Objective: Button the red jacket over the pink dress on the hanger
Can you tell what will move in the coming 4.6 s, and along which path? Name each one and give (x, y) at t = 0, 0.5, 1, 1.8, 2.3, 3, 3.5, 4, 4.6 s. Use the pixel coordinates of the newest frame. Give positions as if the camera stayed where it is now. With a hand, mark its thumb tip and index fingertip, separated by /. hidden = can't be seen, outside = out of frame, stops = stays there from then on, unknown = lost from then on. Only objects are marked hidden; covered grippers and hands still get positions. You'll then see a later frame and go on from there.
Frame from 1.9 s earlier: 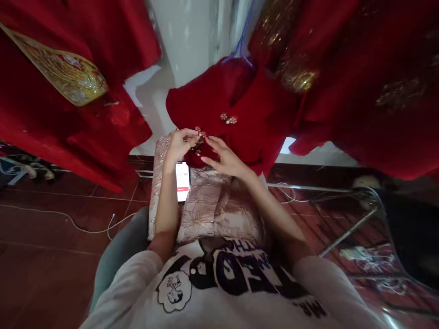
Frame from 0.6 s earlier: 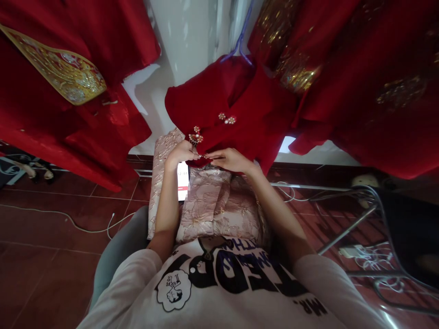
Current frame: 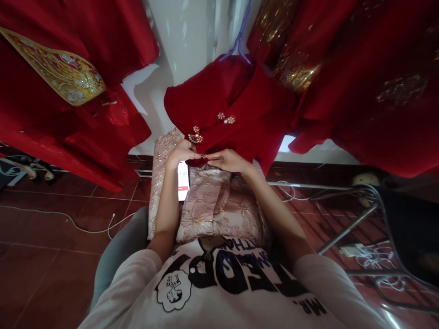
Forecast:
left hand: (197, 158)/(197, 157) (197, 161)/(197, 158) (197, 161)/(197, 157) (203, 156)/(201, 153) (203, 153)/(202, 148) (207, 159)/(207, 146) (201, 129)/(204, 135) unknown
right hand: (207, 163)/(200, 158) (207, 164)/(200, 159) (223, 149)/(216, 147) (223, 149)/(216, 147) (222, 150)/(215, 148) (224, 151)/(218, 148) (224, 151)/(218, 148) (226, 150)/(219, 148) (232, 147)/(225, 143)

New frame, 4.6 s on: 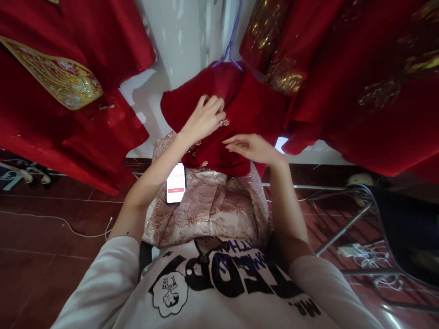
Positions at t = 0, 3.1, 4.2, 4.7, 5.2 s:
red jacket with jeweled buttons: (228, 119) (227, 129) stops
pink brocade dress: (208, 202) (209, 189) stops
left hand: (223, 126)/(225, 123) (167, 90)/(162, 106) (201, 126)/(208, 131) (197, 135)/(208, 137) (198, 135)/(207, 139)
right hand: (227, 149)/(220, 146) (275, 105)/(274, 107) unknown

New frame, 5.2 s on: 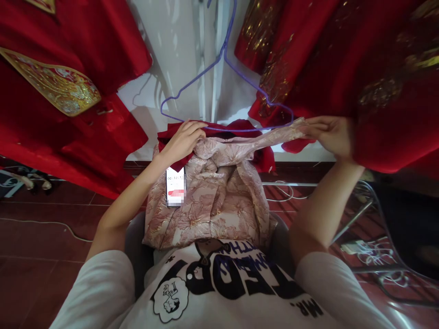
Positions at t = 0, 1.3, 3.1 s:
left hand: (196, 137)/(205, 141) (199, 135)/(206, 136) (174, 137)/(176, 133)
right hand: (299, 130)/(298, 124) (270, 96)/(264, 94) (263, 101)/(262, 93)

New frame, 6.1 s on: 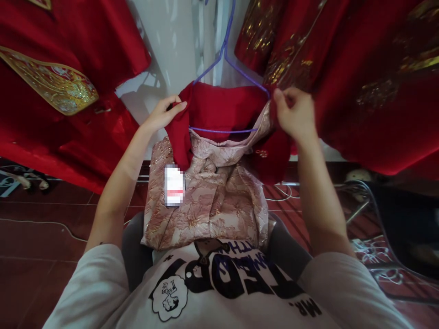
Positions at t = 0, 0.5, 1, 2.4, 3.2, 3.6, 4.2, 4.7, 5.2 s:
red jacket with jeweled buttons: (225, 110) (223, 106) (224, 116) (223, 113) (223, 113) (223, 118) stops
left hand: (189, 102)/(178, 107) (186, 98)/(178, 105) (221, 106)/(213, 117) (216, 129)/(214, 128) (214, 129)/(221, 126) (189, 133)/(196, 131) (189, 146)/(195, 140) (188, 143)/(194, 140) (189, 133)/(192, 138)
right hand: (272, 95)/(271, 105) (225, 107)/(229, 107) (211, 110)/(211, 111) (218, 126)/(217, 115) (214, 134)/(220, 111) (237, 155)/(238, 132) (215, 141)/(224, 139) (210, 143)/(213, 149) (212, 145)/(211, 151)

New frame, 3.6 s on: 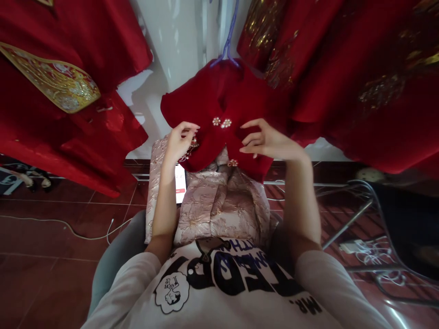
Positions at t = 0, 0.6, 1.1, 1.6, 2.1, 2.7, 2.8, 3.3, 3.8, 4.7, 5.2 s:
left hand: (191, 131)/(198, 129) (191, 145)/(197, 139) (190, 142)/(196, 138) (191, 131)/(194, 136) (194, 136)/(195, 133) (195, 134)/(194, 132) (195, 133)/(194, 132) (197, 136)/(198, 132) (195, 135)/(193, 128) (188, 164)/(193, 161) (190, 163)/(192, 163)
right hand: (239, 153)/(241, 131) (217, 139)/(226, 138) (212, 141)/(216, 148) (214, 144)/(213, 150) (212, 144)/(208, 147) (198, 154)/(195, 139) (198, 154)/(196, 137) (199, 152)/(196, 136) (205, 144)/(196, 135) (213, 164)/(214, 160) (202, 165)/(194, 164)

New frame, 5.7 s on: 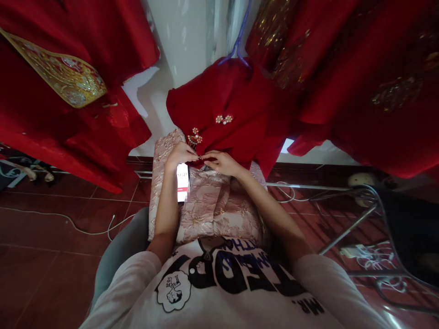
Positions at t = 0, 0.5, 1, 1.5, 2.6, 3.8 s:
left hand: (195, 159)/(197, 160) (196, 159)/(197, 154) (192, 157)/(194, 153) (199, 162)/(196, 159) (196, 133)/(200, 142) (229, 124)/(228, 121)
right hand: (204, 162)/(198, 161) (206, 165)/(199, 160) (217, 153)/(211, 153) (205, 164)/(200, 165) (215, 169)/(212, 174) (227, 172)/(225, 178)

